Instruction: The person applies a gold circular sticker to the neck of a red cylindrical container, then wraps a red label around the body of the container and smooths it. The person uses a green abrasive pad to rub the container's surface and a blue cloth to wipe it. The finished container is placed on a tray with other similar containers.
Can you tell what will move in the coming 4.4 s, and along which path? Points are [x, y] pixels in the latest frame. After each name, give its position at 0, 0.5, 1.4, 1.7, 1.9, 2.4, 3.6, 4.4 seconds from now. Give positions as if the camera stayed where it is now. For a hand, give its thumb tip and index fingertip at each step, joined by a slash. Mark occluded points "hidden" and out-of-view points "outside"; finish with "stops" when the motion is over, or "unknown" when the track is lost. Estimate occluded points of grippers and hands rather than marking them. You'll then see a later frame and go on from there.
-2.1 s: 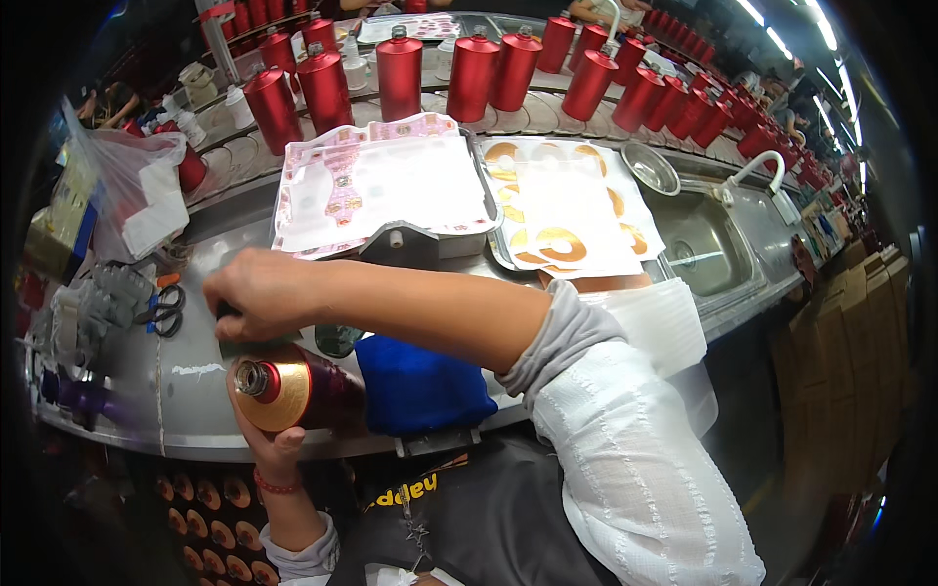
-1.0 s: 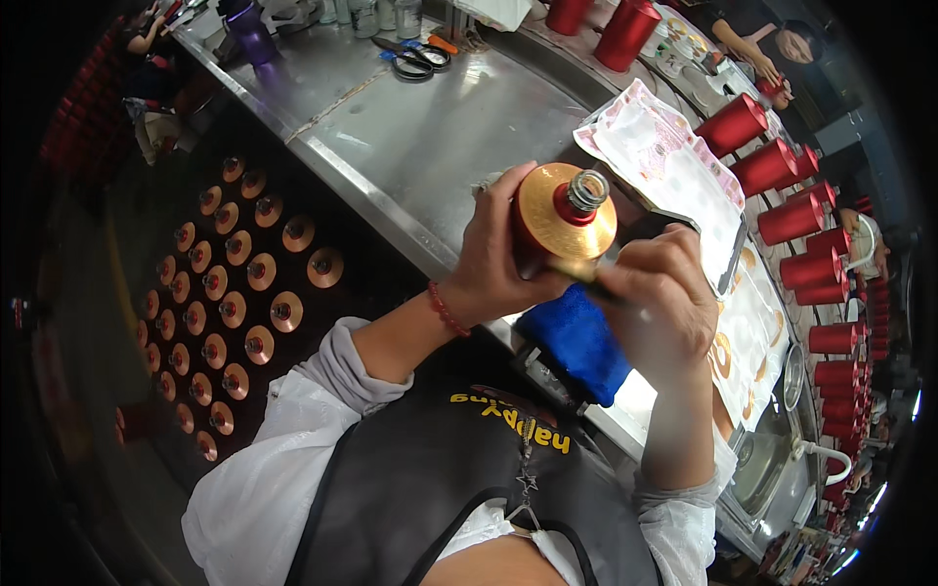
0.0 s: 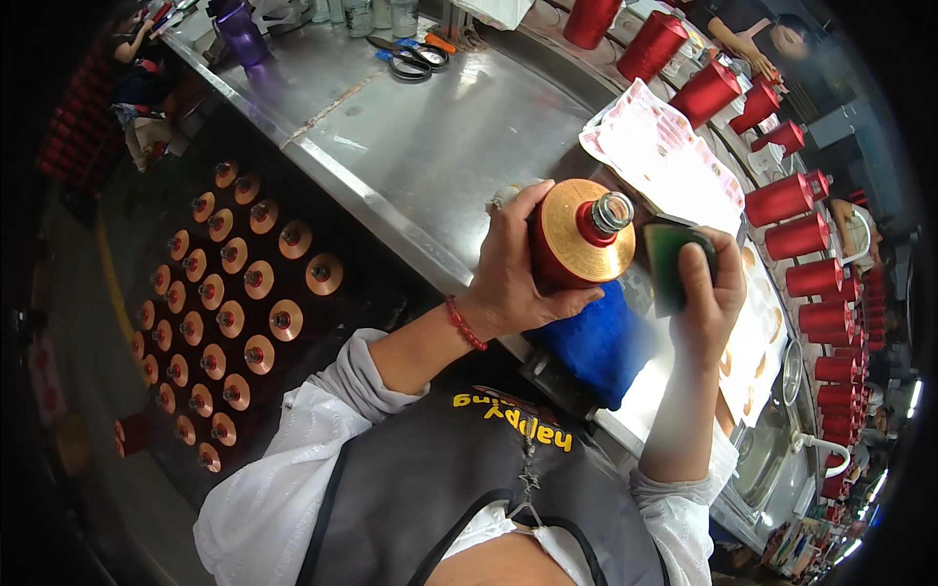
red bottle with gold top: [577, 240] [575, 238] [569, 246] [576, 250] [567, 246] [631, 324] [655, 328] [646, 331]
left hand: [594, 298]/[545, 183] [567, 288]/[571, 261] [577, 278]/[554, 190] [611, 269]/[607, 186] [550, 304]/[552, 173] [692, 290]/[663, 275] [603, 404]/[666, 334] [602, 392]/[653, 340]
right hand: [673, 254]/[676, 237] [568, 294]/[617, 198] [555, 304]/[618, 205] [559, 304]/[616, 211] [553, 303]/[606, 215] [681, 314]/[668, 293] [700, 203]/[679, 183] [730, 251]/[735, 259]

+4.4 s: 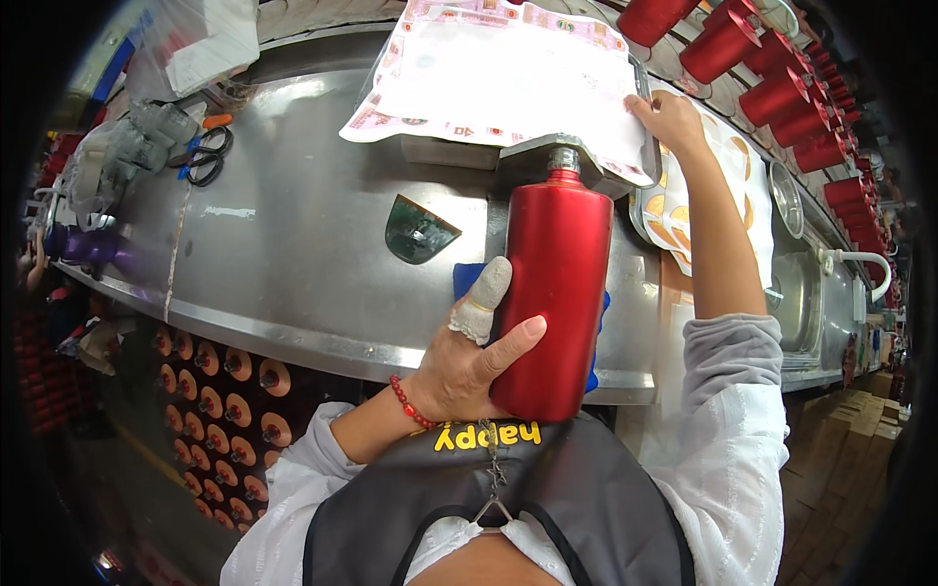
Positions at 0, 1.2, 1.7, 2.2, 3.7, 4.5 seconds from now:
printed label decal: hidden [579, 300] [570, 304] [564, 308] [565, 301] [560, 314]
left hand: [545, 381]/[552, 323] [538, 414]/[487, 252] [555, 386]/[506, 254] [550, 384]/[568, 305] [552, 397]/[553, 260] [559, 335]/[561, 232]
right hand: [642, 103]/[655, 108] [598, 225]/[608, 211] [577, 227]/[601, 219] [583, 216]/[605, 213] [573, 377]/[608, 278] [560, 330]/[577, 243]

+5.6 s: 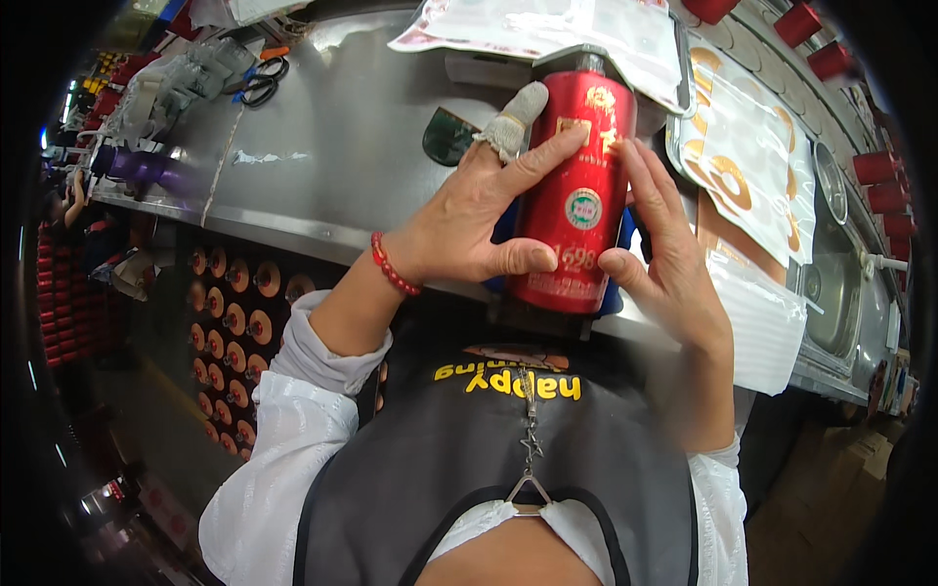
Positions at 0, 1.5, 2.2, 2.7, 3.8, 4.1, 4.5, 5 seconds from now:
green scraper pad: [448, 136] [448, 136] [448, 136] [448, 136] [448, 136] [448, 136] [448, 136] [470, 137]
left hand: [558, 279]/[582, 136] [561, 266]/[584, 140] [566, 239]/[587, 112] [548, 290]/[574, 127] [546, 306]/[563, 129] [588, 273]/[629, 156] [568, 136]/[578, 75] [471, 156]/[464, 118]
right hand: [593, 264]/[624, 147] [583, 277]/[611, 166] [597, 260]/[624, 160] [584, 284]/[622, 160] [578, 306]/[629, 159] [577, 293]/[633, 161] [632, 235]/[655, 174] [586, 95]/[594, 86]

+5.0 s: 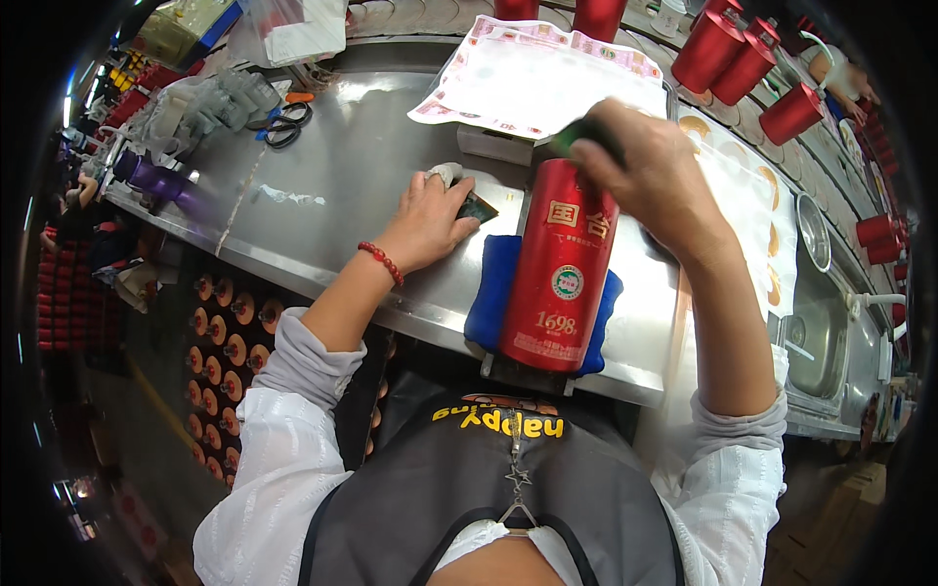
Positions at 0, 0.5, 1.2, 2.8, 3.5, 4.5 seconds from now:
green scraper pad: [583, 141] [585, 238] [633, 237] [612, 261] [599, 309] [704, 404]
green scraper pad: [473, 207] [471, 208] [518, 207] [525, 242] [539, 315] [466, 299]
left hand: [473, 225]/[468, 187] [462, 218]/[462, 191] [499, 160]/[534, 182] [533, 232]/[530, 206] [541, 296]/[541, 260] [620, 431]/[640, 421]
right hand: [575, 179]/[583, 170] [594, 216]/[607, 200] [631, 226]/[638, 191] [610, 251]/[621, 219] [609, 294]/[621, 260] [679, 422]/[690, 419]

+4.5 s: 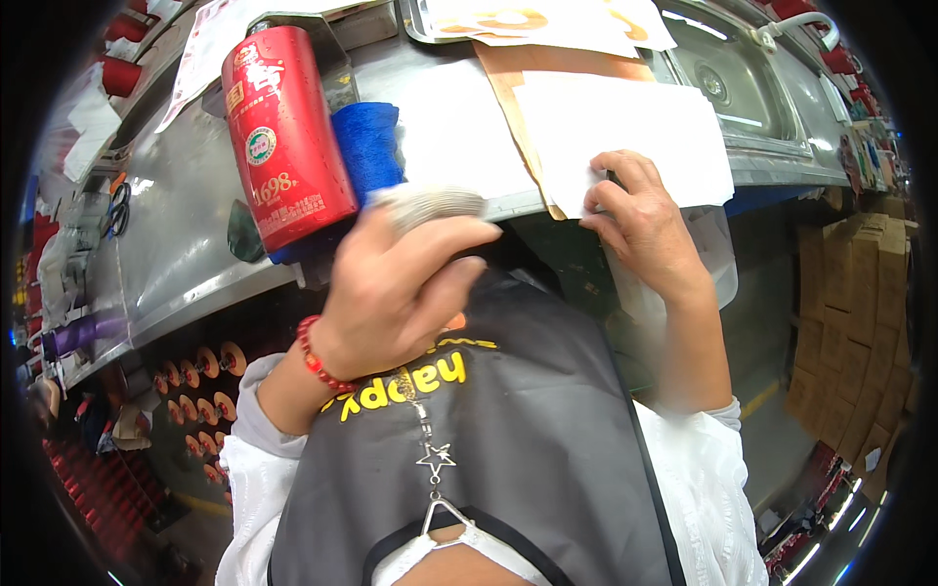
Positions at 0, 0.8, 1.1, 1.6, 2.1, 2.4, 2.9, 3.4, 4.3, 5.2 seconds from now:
green scraper pad: [611, 182] [620, 183] [617, 171] [737, 209] [859, 300] [784, 258] [671, 202] [640, 180] hidden hidden
translucent white cover sheet: [623, 141] [629, 137] [630, 135] [688, 123] [828, 236] [737, 240] hidden hidden hidden hidden
thin gold strip decal: hidden hidden hidden [644, 204] [644, 204] [659, 197] [618, 214] [594, 229] [339, 214] [354, 210]
left hand: [465, 262]/[481, 234] [560, 183]/[562, 198] [562, 188]/[565, 199] [564, 196]/[565, 202] [541, 162]/[534, 160] [560, 220]/[578, 200] [564, 235]/[590, 230] [534, 255]/[558, 245] [275, 234]/[282, 245] [270, 233]/[285, 245]
right hand: [594, 218]/[603, 206] [600, 214]/[607, 206] [585, 216]/[604, 197] [758, 169]/[747, 149] [871, 302]/[871, 282] [808, 252]/[804, 247] [647, 224]/[649, 200] [619, 235]/[627, 226] [346, 211]/[362, 198] [362, 206]/[384, 195]

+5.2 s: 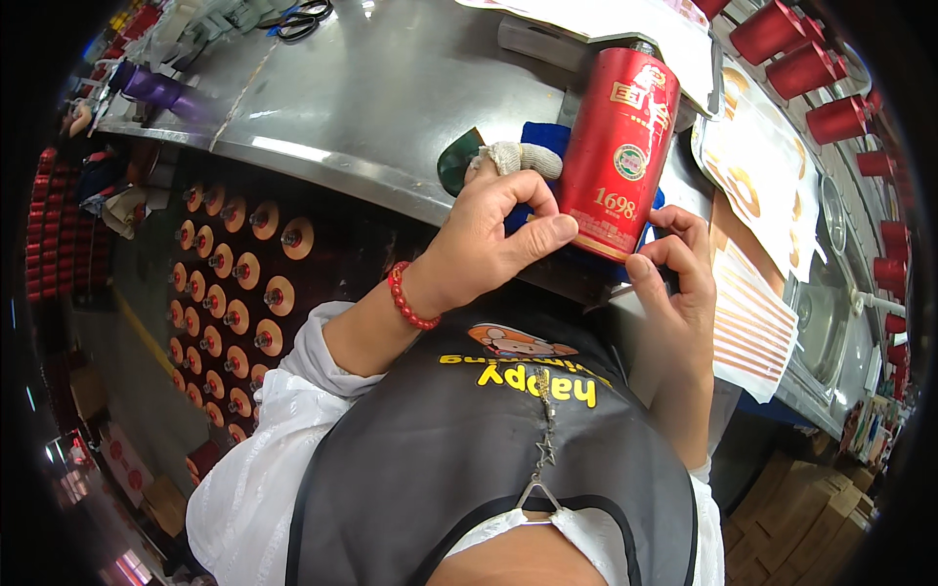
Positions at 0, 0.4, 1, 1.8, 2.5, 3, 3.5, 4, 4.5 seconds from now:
thin gold strip decal: [599, 248] [590, 245] [588, 245] [589, 244] [591, 246] [595, 244] [613, 249] [619, 251] [609, 248]
left hand: [566, 219]/[545, 228] [554, 219]/[536, 223] [560, 226]/[537, 227] [560, 226]/[539, 228] [561, 227]/[541, 229] [552, 223]/[540, 223] [515, 233]/[529, 201] [535, 261]/[560, 229] [537, 257]/[566, 235]

